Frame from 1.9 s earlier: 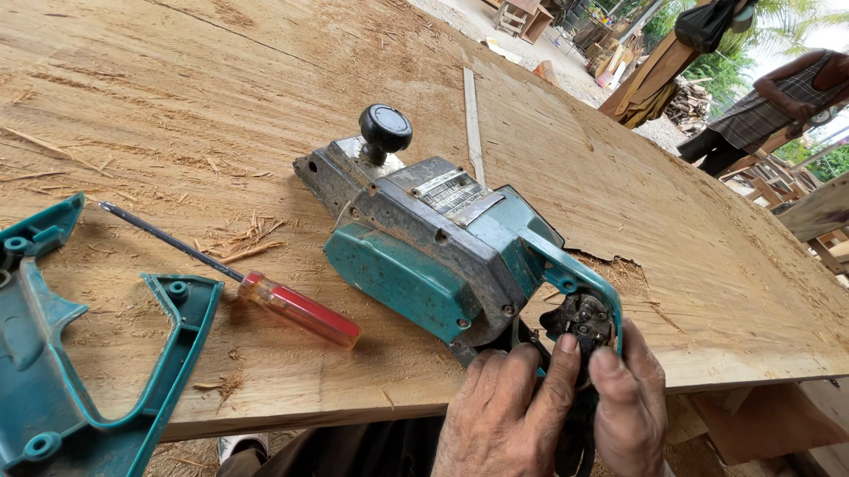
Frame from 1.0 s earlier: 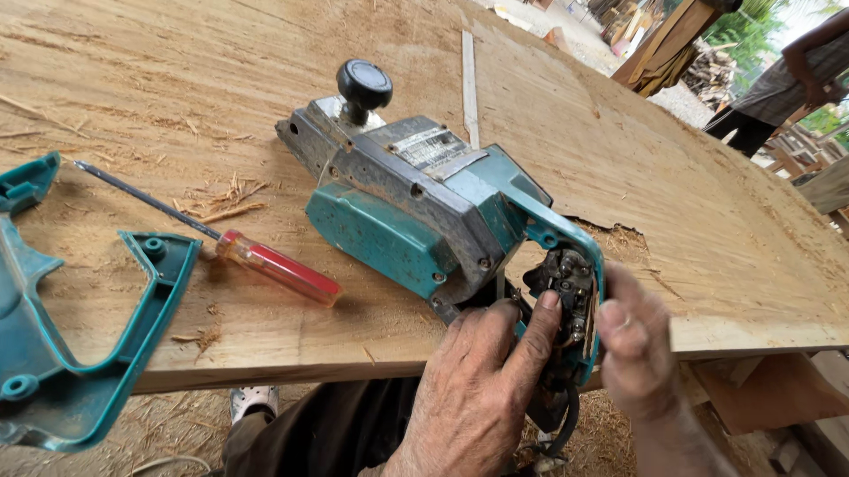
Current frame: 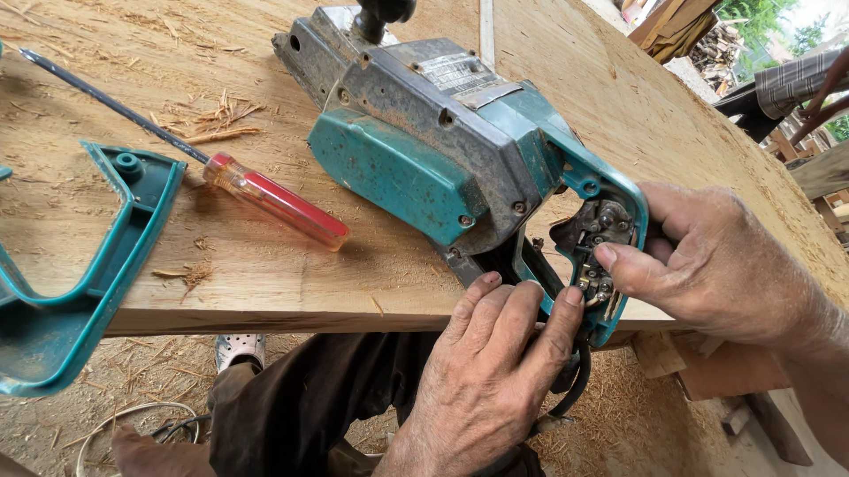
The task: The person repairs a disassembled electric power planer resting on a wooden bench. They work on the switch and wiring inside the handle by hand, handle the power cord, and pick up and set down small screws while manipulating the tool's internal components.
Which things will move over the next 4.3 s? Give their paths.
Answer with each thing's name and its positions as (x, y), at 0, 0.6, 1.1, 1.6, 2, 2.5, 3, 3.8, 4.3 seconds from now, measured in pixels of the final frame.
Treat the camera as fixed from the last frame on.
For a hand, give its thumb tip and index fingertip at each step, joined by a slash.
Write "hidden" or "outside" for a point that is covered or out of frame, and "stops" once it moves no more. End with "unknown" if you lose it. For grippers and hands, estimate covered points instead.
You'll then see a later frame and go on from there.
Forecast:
teal electric power planer: (458, 146) (454, 147) (450, 155) (456, 154) (456, 154) (456, 154) (481, 148) (517, 136) (516, 119)
small black switch button: hidden hidden hidden hidden (434, 269) (403, 262) stops
left hand: (546, 357)/(569, 291) (602, 282)/(594, 255) (611, 279)/(604, 255) (585, 299)/(581, 278) (481, 307)/(472, 312) (521, 291)/(501, 282) (630, 295)/(658, 237) (617, 287)/(635, 247) (534, 276)/(541, 249)
right hand: (605, 255)/(604, 242) (616, 257)/(608, 247) (665, 251)/(599, 224) (659, 306)/(680, 249) (630, 332)/(657, 281) (666, 333)/(697, 288) (632, 322)/(682, 277) (631, 321)/(675, 273) (615, 306)/(667, 250)

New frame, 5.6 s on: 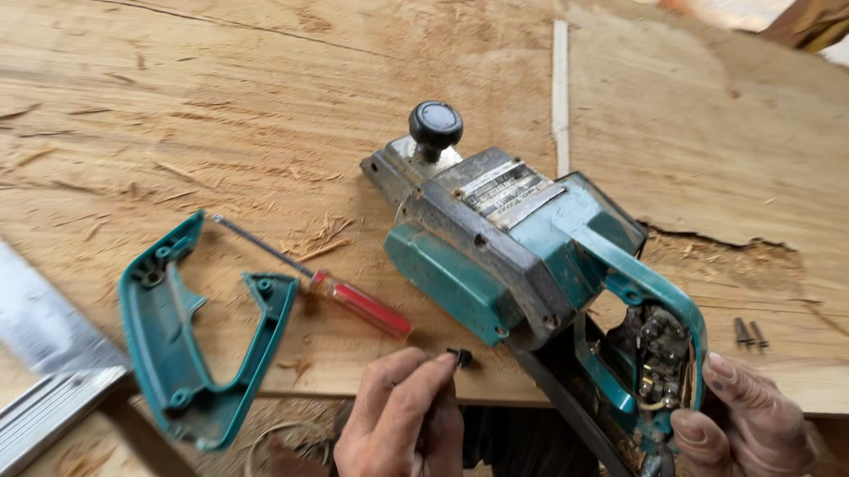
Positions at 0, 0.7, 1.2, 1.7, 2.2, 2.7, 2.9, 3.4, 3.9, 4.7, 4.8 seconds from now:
teal electric power planer: (517, 252) (604, 294) (588, 290) (611, 287) (616, 286) (606, 281) (606, 282) (604, 283) stops
left hand: (448, 383)/(445, 361) (535, 418)/(527, 395) (696, 465)/(701, 445) (730, 415)/(728, 391) (723, 412)/(731, 396) (704, 402)/(717, 389) (713, 406)/(724, 390) (708, 403)/(723, 392) (706, 403)/(719, 393) (736, 417)/(728, 395) (732, 415)/(728, 397)
right hand: (716, 366)/(668, 364) (728, 449)/(750, 391) (728, 443)/(743, 387) (728, 439)/(746, 380) (736, 447)/(755, 382) (726, 440)/(744, 378) stops

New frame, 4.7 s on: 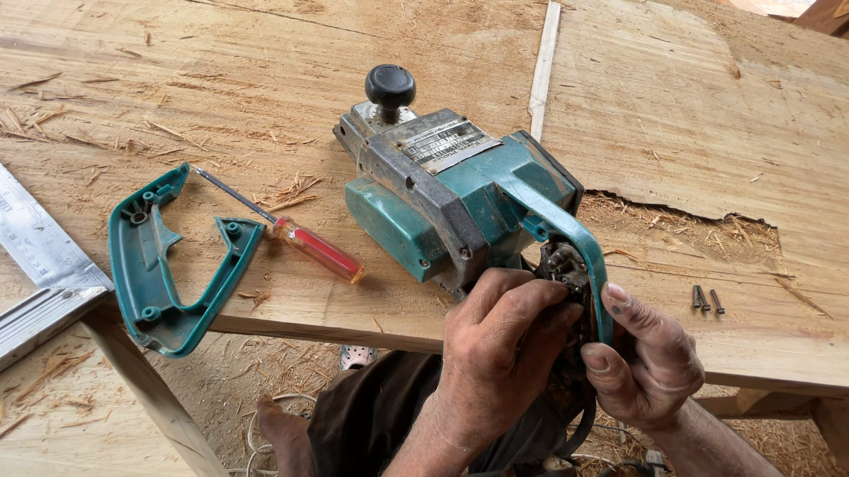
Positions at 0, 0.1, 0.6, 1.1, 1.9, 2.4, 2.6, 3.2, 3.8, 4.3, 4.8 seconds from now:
teal electric power planer: (455, 191) (455, 191) (454, 191) (453, 193) (453, 195) (454, 196) (454, 193) (449, 197) (448, 216) (453, 216) (443, 213)
left hand: (576, 314)/(560, 288) (574, 313)/(562, 290) (564, 313)/(553, 290) (563, 315)/(554, 291) (574, 320)/(560, 292) (572, 313)/(560, 294) (572, 316)/(565, 293) (548, 312)/(554, 289) (567, 310)/(582, 280) (578, 302)/(589, 277) (547, 300)/(544, 275)
right hand: (595, 352)/(620, 298) (596, 353)/(621, 299) (594, 351)/(619, 299) (596, 354)/(620, 300) (594, 355)/(614, 301) (595, 353)/(614, 299) (596, 353)/(614, 298) (592, 355)/(614, 290) (591, 332)/(581, 290) (608, 297)/(605, 262) (590, 287)/(577, 246)

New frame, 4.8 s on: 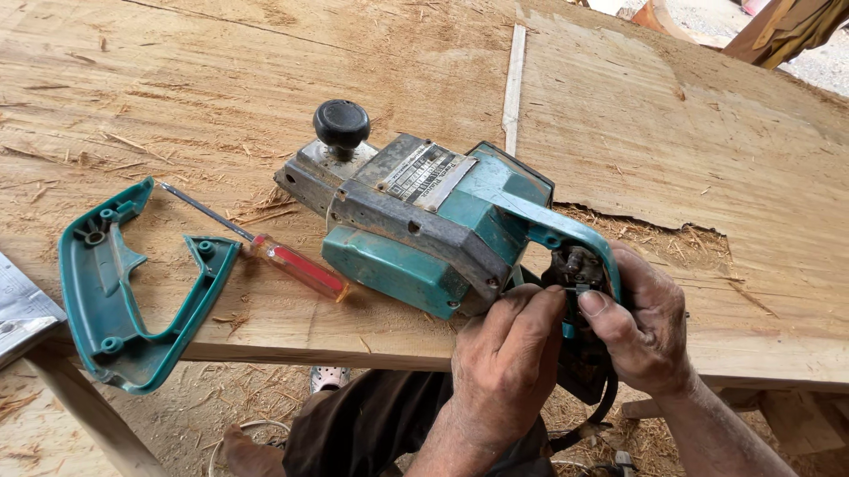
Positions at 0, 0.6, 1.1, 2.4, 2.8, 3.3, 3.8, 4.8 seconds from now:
left hand: (554, 311)/(555, 286) (564, 317)/(564, 287) (568, 321)/(566, 289) (554, 319)/(562, 292) (566, 319)/(579, 287) (564, 314)/(576, 283) (574, 305)/(575, 285) (555, 353)/(576, 298)
right hand: (592, 296)/(575, 258) (595, 300)/(577, 251) (598, 303)/(577, 263) (604, 324)/(584, 273) (608, 321)/(589, 282) (603, 313)/(586, 280) (602, 309)/(586, 280) (665, 310)/(595, 279)

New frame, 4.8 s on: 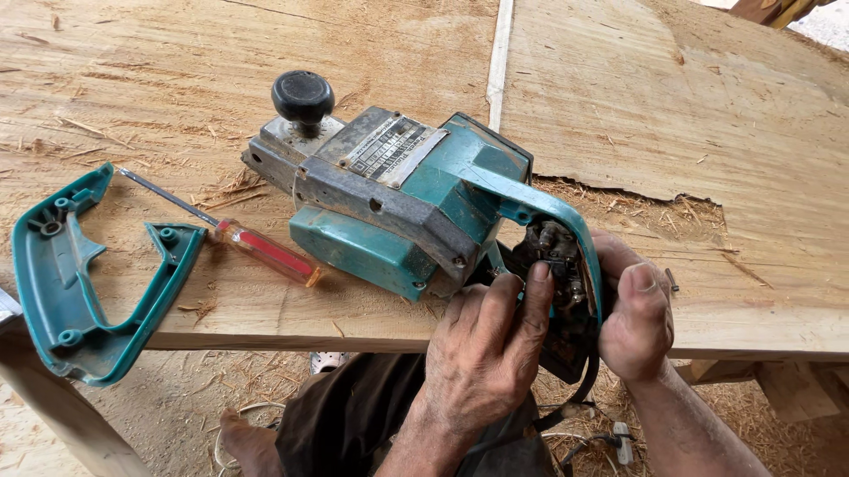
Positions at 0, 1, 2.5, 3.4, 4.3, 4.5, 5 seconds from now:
teal electric power planer: (417, 204) (406, 208) (393, 211) (382, 208) (378, 201) stops
left hand: (527, 324)/(543, 265) (521, 335)/(532, 276) (479, 374)/(501, 326) (461, 378)/(470, 325) (445, 378)/(454, 313) (435, 380)/(439, 319) (437, 374)/(441, 311)
right hand: (636, 274)/(568, 246) (558, 301)/(553, 260) (537, 361)/(536, 320) (526, 329)/(526, 312) (512, 319)/(524, 312) (508, 318)/(517, 309) (511, 317)/(520, 316)

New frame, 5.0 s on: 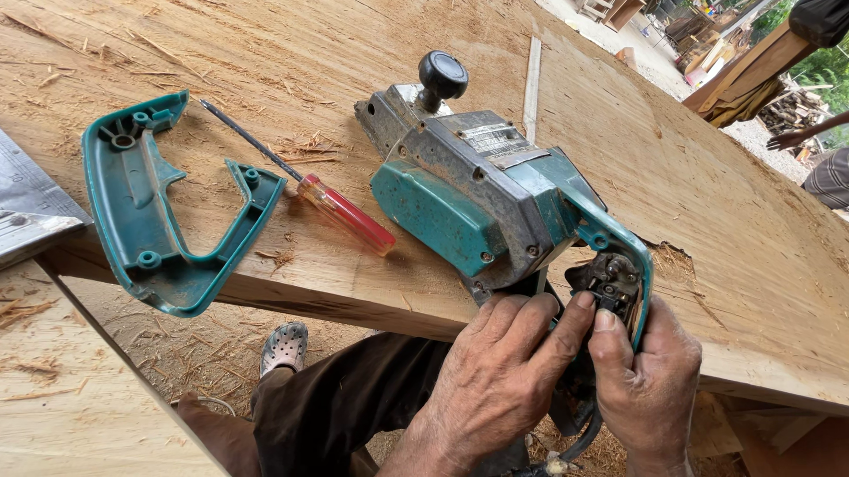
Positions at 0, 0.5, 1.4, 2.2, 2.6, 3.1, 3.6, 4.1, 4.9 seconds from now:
left hand: (551, 352)/(579, 294) (565, 336)/(568, 269) (592, 333)/(588, 298) (625, 310)/(608, 311) (624, 307)/(607, 307) (607, 317)/(591, 313) (601, 308)/(583, 311) (569, 326)/(582, 296) (571, 349)/(595, 310)
right hand: (607, 314)/(603, 315) (604, 314)/(611, 320) (608, 316)/(612, 319) (618, 317)/(615, 308) (607, 341)/(608, 314) (615, 343)/(620, 303) (603, 325)/(607, 299) (600, 321)/(606, 302) (605, 319)/(598, 301)

